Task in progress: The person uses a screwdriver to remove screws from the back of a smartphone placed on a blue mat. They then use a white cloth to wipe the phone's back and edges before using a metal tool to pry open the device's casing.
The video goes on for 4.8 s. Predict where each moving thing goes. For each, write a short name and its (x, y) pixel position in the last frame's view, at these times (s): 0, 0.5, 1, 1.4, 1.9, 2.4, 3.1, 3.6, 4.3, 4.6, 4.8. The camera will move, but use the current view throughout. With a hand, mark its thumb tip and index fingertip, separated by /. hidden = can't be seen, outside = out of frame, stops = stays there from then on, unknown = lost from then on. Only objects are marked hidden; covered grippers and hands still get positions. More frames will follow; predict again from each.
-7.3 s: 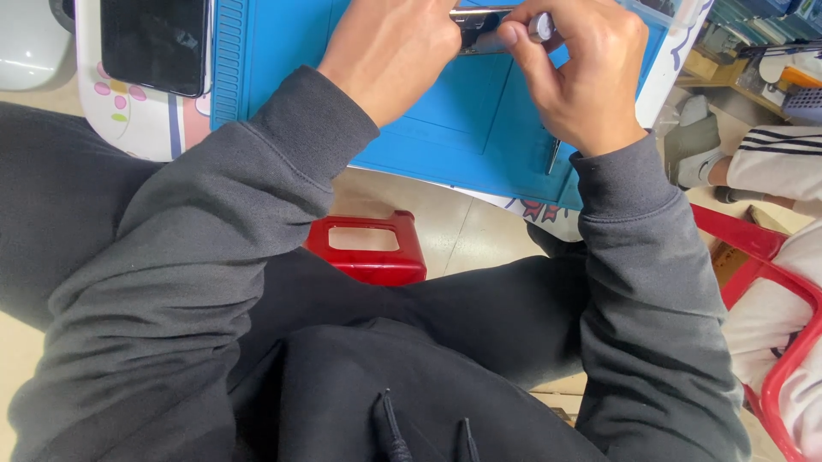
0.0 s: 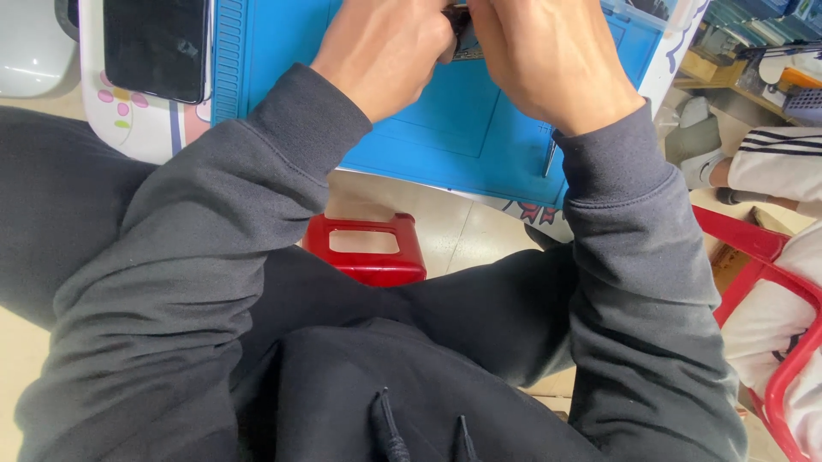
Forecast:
opened smartphone body: (464, 32) (465, 32) (465, 36) (471, 44) (468, 32) (470, 40) (462, 32) (448, 37) (466, 80) stops
silver precision screwdriver: hidden hidden hidden (654, 48) (609, 54) hidden hidden hidden (537, 91) stops
small white cloth: hidden hidden hidden hidden hidden hidden hidden hidden (365, 71) (419, 102) (395, 80)
left hand: (426, 28)/(422, 63) (429, 30)/(432, 54) (426, 24)/(425, 51) (420, 48)/(423, 61) (431, 44)/(441, 51) (428, 31)/(462, 26) (426, 46)/outside (424, 37)/outside (362, 75)/(365, 52) (399, 84)/(394, 77) (379, 50)/(374, 42)

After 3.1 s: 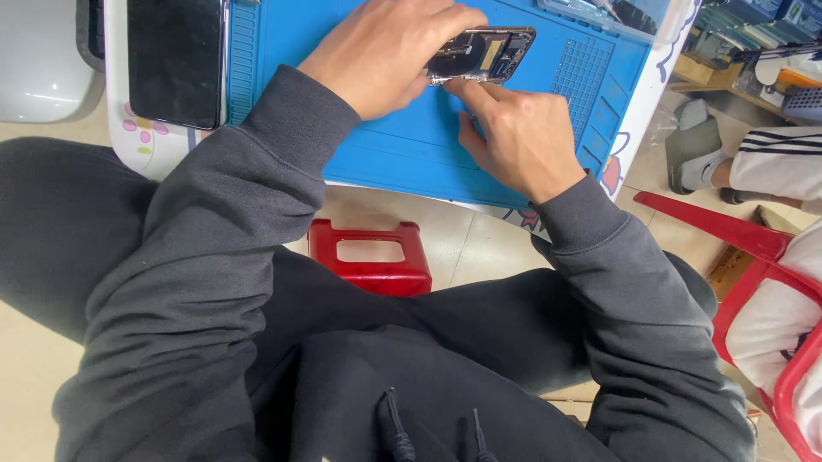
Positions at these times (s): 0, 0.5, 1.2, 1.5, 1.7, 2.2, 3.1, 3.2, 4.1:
opened smartphone body: (460, 55) (447, 61) (465, 99) (472, 99) (469, 97) (466, 94) (467, 93) (465, 92) (463, 85)
small white cloth: hidden hidden (369, 94) (420, 123) (398, 101) (400, 107) (394, 93) (396, 97) (407, 74)
left hand: (426, 68)/(472, 23) (424, 61)/(452, 18) (366, 97)/(369, 76) (401, 107)/(396, 101) (382, 74)/(377, 67) (393, 92)/(396, 63) (387, 94)/(391, 64) (388, 100)/(392, 61) (399, 66)/(411, 46)
right hand: (473, 113)/(454, 87) (489, 77)/(490, 52) (506, 97)/(516, 103) (508, 97)/(514, 101) (509, 93)/(515, 98) (505, 89)/(514, 94) (507, 90)/(513, 92) (507, 89)/(514, 90) (503, 84)/(509, 90)

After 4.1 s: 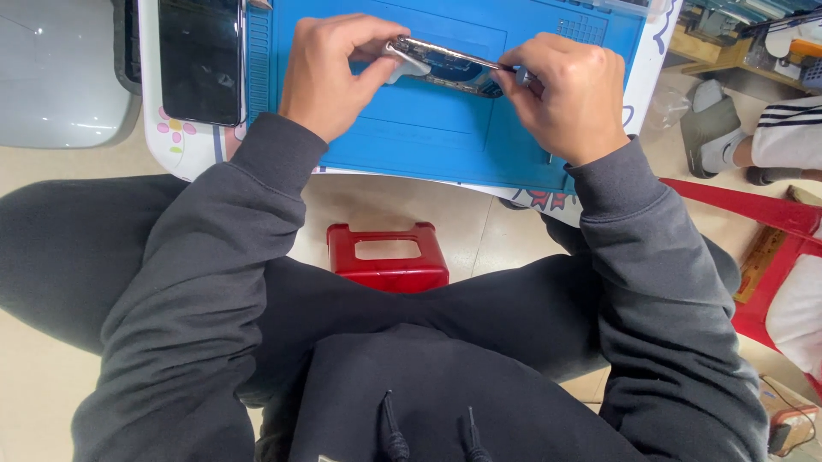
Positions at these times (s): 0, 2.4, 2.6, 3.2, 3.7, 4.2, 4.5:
opened smartphone body: (460, 68) (479, 46) (505, 85) (534, 135) (516, 130) (510, 133) (516, 113)
small white cloth: (406, 62) (415, 72) (424, 107) (446, 152) (426, 144) (423, 147) (435, 135)
left hand: (398, 55)/(408, 34) (405, 60)/(411, 3) (415, 91)/(427, 22) (436, 126)/(459, 63) (417, 116)/(439, 55) (416, 123)/(435, 62) (419, 121)/(442, 59)

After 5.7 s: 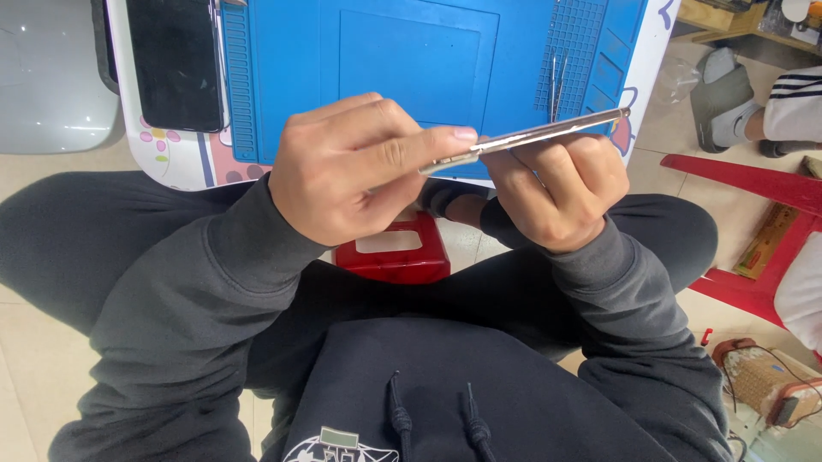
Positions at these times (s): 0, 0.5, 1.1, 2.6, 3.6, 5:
opened smartphone body: (520, 140) (437, 45) (476, 41) (453, 65) (456, 64) (457, 55)
small white cloth: (412, 108) (388, 68) (423, 48) (403, 75) (406, 76) (409, 70)
metal tweezers: (556, 85) (556, 85) (531, 117) (621, 47) (611, 44) (661, 83)
left hand: (429, 139)/(464, 129) (380, 64)/(386, 23) (416, 43)/(433, 13) (395, 71)/(412, 42) (394, 69)/(414, 37) (400, 61)/(410, 23)
right hand: (507, 128)/(489, 139) (604, 83)/(579, 62) (539, 92)/(540, 94) (576, 36)/(575, 40) (566, 36)/(565, 49) (580, 58)/(573, 57)

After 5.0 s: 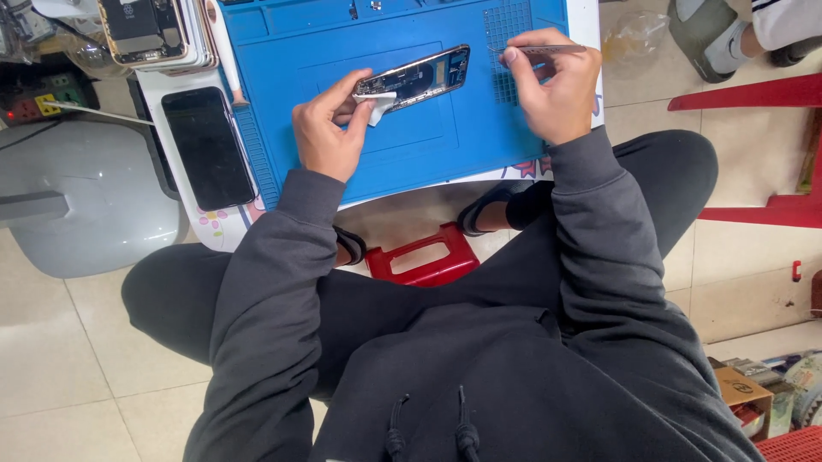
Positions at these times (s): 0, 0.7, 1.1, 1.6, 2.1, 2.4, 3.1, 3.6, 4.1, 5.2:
opened smartphone body: (412, 81) (412, 84) (418, 75) (414, 71) (416, 67) (420, 70) stops
small white cloth: (379, 105) (380, 107) (388, 97) (383, 97) (384, 93) stops
metal tweezers: (542, 50) (497, 111) (493, 105) (492, 95) (492, 82) (494, 82) (453, 83) stops
left hand: (370, 101)/(367, 71) (372, 99)/(370, 72) (378, 89)/(377, 62) (374, 90)/(374, 64) (377, 87)/(380, 62) stops
right hand: (509, 48)/(505, 49) (470, 118)/(464, 119) (467, 110)/(460, 115) (469, 97)/(463, 99) (469, 89)/(462, 91) (465, 89)/(457, 94) (433, 85)/(429, 87) stops

